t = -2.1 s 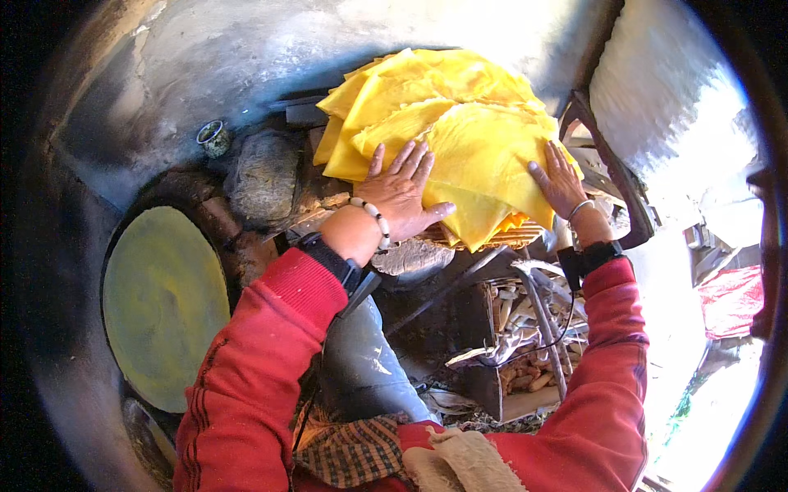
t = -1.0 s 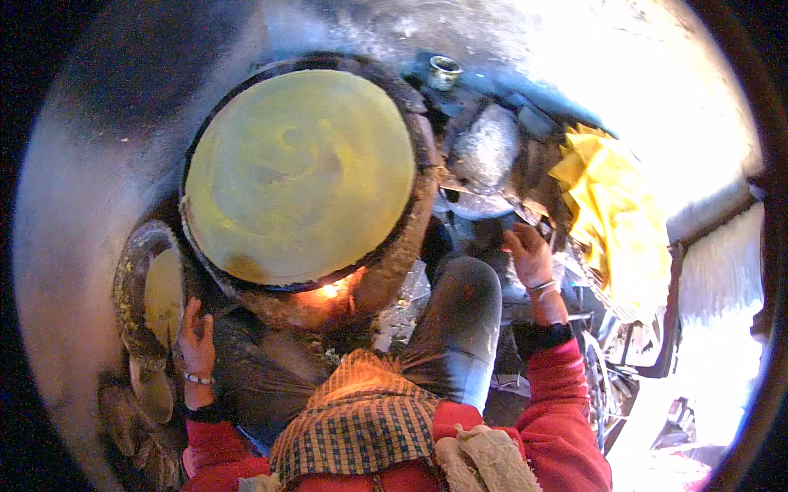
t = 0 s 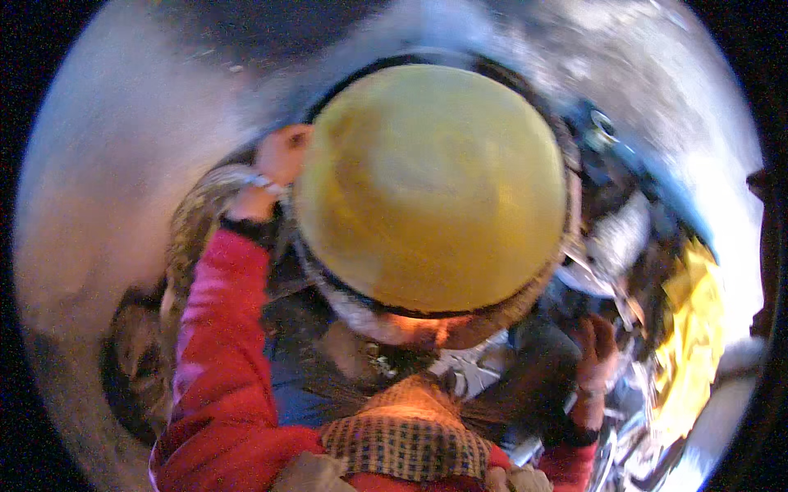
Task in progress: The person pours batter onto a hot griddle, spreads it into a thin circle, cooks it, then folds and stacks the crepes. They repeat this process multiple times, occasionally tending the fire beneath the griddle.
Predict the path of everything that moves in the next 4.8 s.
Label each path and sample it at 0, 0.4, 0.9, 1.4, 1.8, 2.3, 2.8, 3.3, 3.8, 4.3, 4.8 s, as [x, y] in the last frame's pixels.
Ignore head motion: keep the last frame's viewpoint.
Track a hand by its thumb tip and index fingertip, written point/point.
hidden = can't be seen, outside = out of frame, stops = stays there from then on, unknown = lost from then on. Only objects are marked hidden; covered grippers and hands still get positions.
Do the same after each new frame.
flat metal scraper knife: hidden hidden hidden hidden hidden [647, 262] [610, 296] [583, 241] [580, 233] [580, 200] [569, 129]
left hand: [308, 136]/[309, 129] [248, 251]/[249, 242] [245, 326]/[245, 320] [254, 326]/[255, 319] [257, 325]/[256, 319] [256, 323]/[256, 316] [257, 322]/[256, 315] [258, 318]/[256, 313] [258, 319]/[257, 314] [257, 323]/[257, 318] [260, 329]/[261, 326]
right hand: [586, 326]/[589, 317] [637, 303]/[639, 301] [636, 267]/[641, 270] [635, 272]/[639, 277] [638, 273]/[639, 279] [639, 267]/[640, 278] [618, 290]/[616, 285] [583, 258]/[595, 249] [579, 250]/[592, 243] [580, 219]/[591, 213] [572, 131]/[580, 131]

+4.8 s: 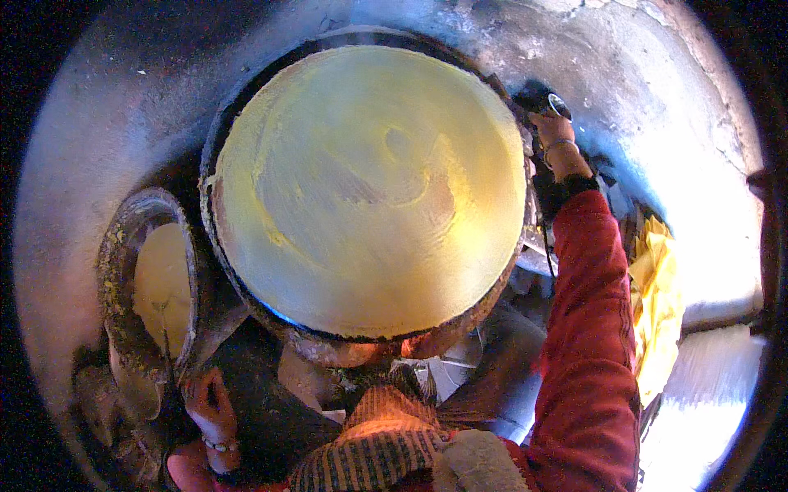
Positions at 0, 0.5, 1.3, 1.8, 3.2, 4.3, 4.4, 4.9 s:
large round yellow crepe: [369, 191] [369, 191] [369, 191] [369, 191] [372, 186] [361, 179] [362, 169] [399, 154]
flat metal scraper knife: [522, 113] [431, 38] [209, 211] [579, 159] hidden hidden hidden hidden
left hand: [215, 377]/[215, 374] [214, 382]/[213, 375] [211, 385]/[210, 377] [210, 379]/[209, 371] [281, 89]/[271, 68] [281, 87]/[274, 87] [268, 84]/[264, 83] [39, 205]/[44, 152]
right hand: [525, 116]/[533, 115] [433, 35]/[450, 32] [207, 206]/[206, 189] [578, 185]/[582, 177] [582, 173]/[599, 155] [492, 95]/[490, 89] [513, 102]/[504, 91] [666, 164]/[651, 134]

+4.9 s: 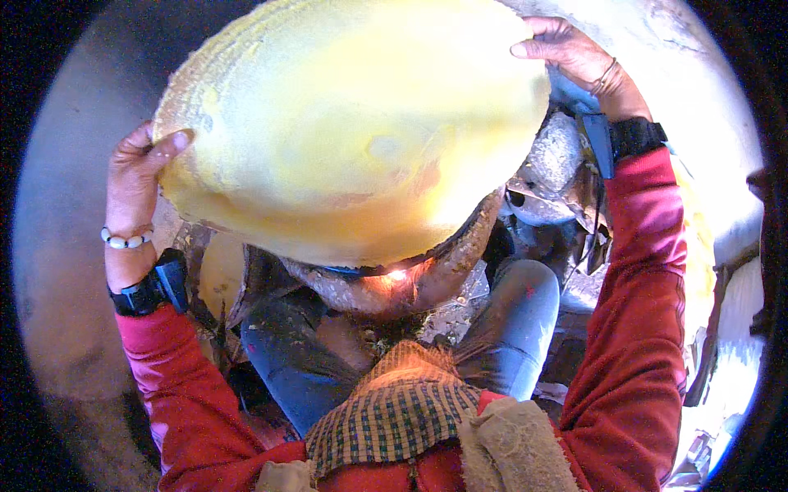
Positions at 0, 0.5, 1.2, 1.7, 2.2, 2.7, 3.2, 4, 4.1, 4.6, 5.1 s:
large round yellow crepe: [357, 129] [625, 78] [685, 231] stops
dark greasy wiping cloth pad: [550, 154] [550, 154] [550, 154] [556, 161] [525, 122] [422, 96] [302, 127] [374, 174] [410, 247] [374, 76] [297, 218]

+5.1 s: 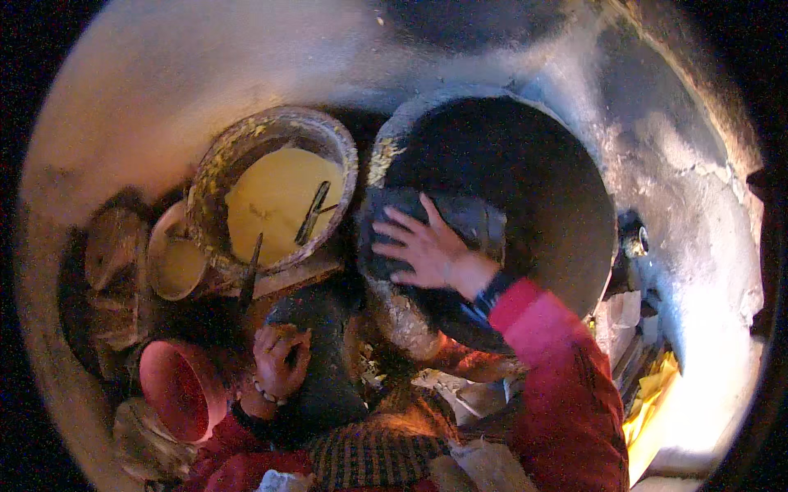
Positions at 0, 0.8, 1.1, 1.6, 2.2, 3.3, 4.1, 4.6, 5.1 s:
dark greasy wiping cloth pad: [437, 234] [419, 161] [446, 235] [581, 331] [622, 311] [608, 313] stops
long-handled metal ladle: [256, 252] [256, 252] [256, 252] [256, 252] [256, 252] [257, 247] [242, 234] [241, 216] [239, 217]
T-shaped batter spreader: [313, 213] [313, 213] [313, 213] hidden hidden [310, 215] [305, 195] [291, 179] [280, 192]
left hand: [306, 344]/[308, 336] [305, 348]/[307, 335] [300, 338]/[303, 330] [303, 331]/[308, 325] [315, 336]/[319, 327] [244, 272]/[253, 266] [227, 306]/[221, 283] [232, 279]/[239, 274] [229, 277]/[242, 269]
right hand: [395, 270]/[380, 242] [402, 170]/[405, 149] [419, 274]/[407, 249] [580, 346]/[586, 324] [642, 322]/[649, 317] [320, 212]/[317, 192] [317, 174]/[329, 177] [342, 146]/[335, 155] [327, 160]/[320, 170]

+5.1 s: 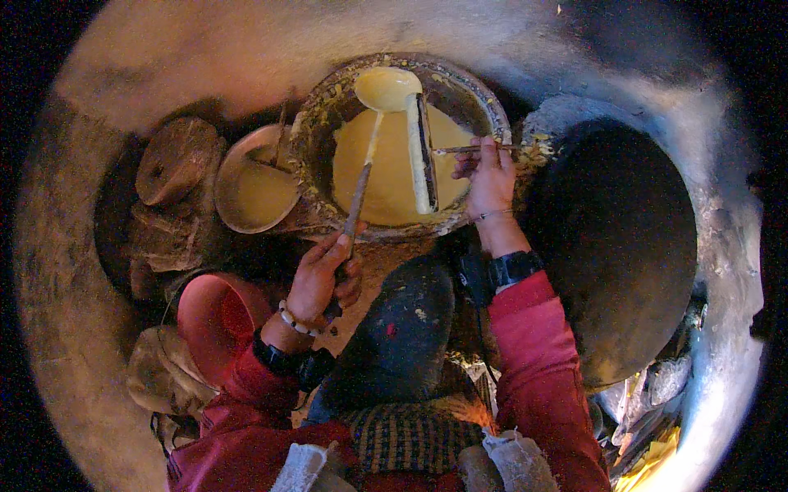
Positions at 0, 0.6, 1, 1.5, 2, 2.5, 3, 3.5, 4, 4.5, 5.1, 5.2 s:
long-handled metal ladle: [367, 166] [365, 168] [394, 207] [339, 130] [315, 189] [306, 157] [337, 135] [334, 135] [375, 122] [364, 196] [352, 172] [364, 185]
T-shaped batter spreader: [424, 153] [413, 159] [431, 122] [478, 132] [494, 188] [508, 216] [517, 236] [523, 247] [523, 260] [522, 294] [534, 299] [529, 300]
left hand: [344, 237]/[359, 228] [343, 243]/[359, 232] [363, 282]/[378, 284] [309, 179]/[311, 165] [280, 191]/[292, 175] [285, 171]/[298, 157] [294, 160]/[305, 146] [284, 166]/[303, 151] [309, 139]/[309, 138] [334, 196]/[343, 174] [321, 187]/[330, 173] [330, 203]/[339, 192]
right hand: [487, 136]/[473, 143] [475, 137]/[459, 145] [492, 117]/[483, 121] [540, 136]/[527, 135] [554, 190]/[540, 187] [565, 221]/[552, 216] [574, 245]/[561, 239] [577, 256]/[564, 252] [574, 271]/[564, 270] [567, 301]/[559, 300] [577, 312]/[569, 309] [572, 312]/[565, 309]

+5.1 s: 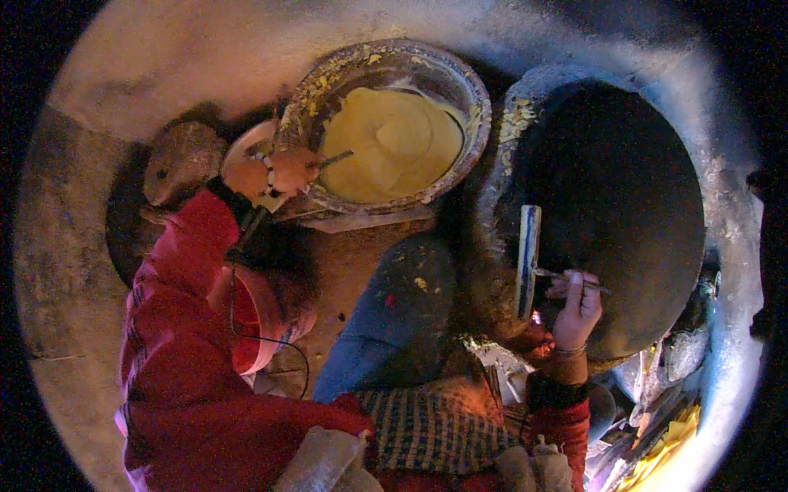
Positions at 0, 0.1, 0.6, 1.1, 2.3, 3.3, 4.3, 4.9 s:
long-handled metal ladle: [341, 156] [352, 166] [318, 151] [377, 178] [543, 110] [603, 205] [365, 170] [389, 198]
T-shaped batter spreader: [528, 264] [524, 266] [516, 276] [526, 294] [574, 354] [602, 400] [649, 204] [674, 242]
left hand: [311, 171]/[320, 159] [320, 185]/[329, 175] [293, 177]/[302, 166] [339, 199]/[349, 193] [458, 141]/[479, 124] [525, 227]/[567, 214] [331, 244]/[336, 216] [406, 263]/[415, 237]
right hand: [576, 276]/[568, 274] [571, 277]/[564, 275] [569, 290]/[561, 291] [574, 308]/[567, 307] [607, 381]/[602, 376] [621, 423]/[615, 421] [685, 206]/[676, 200] [661, 274]/[667, 265]

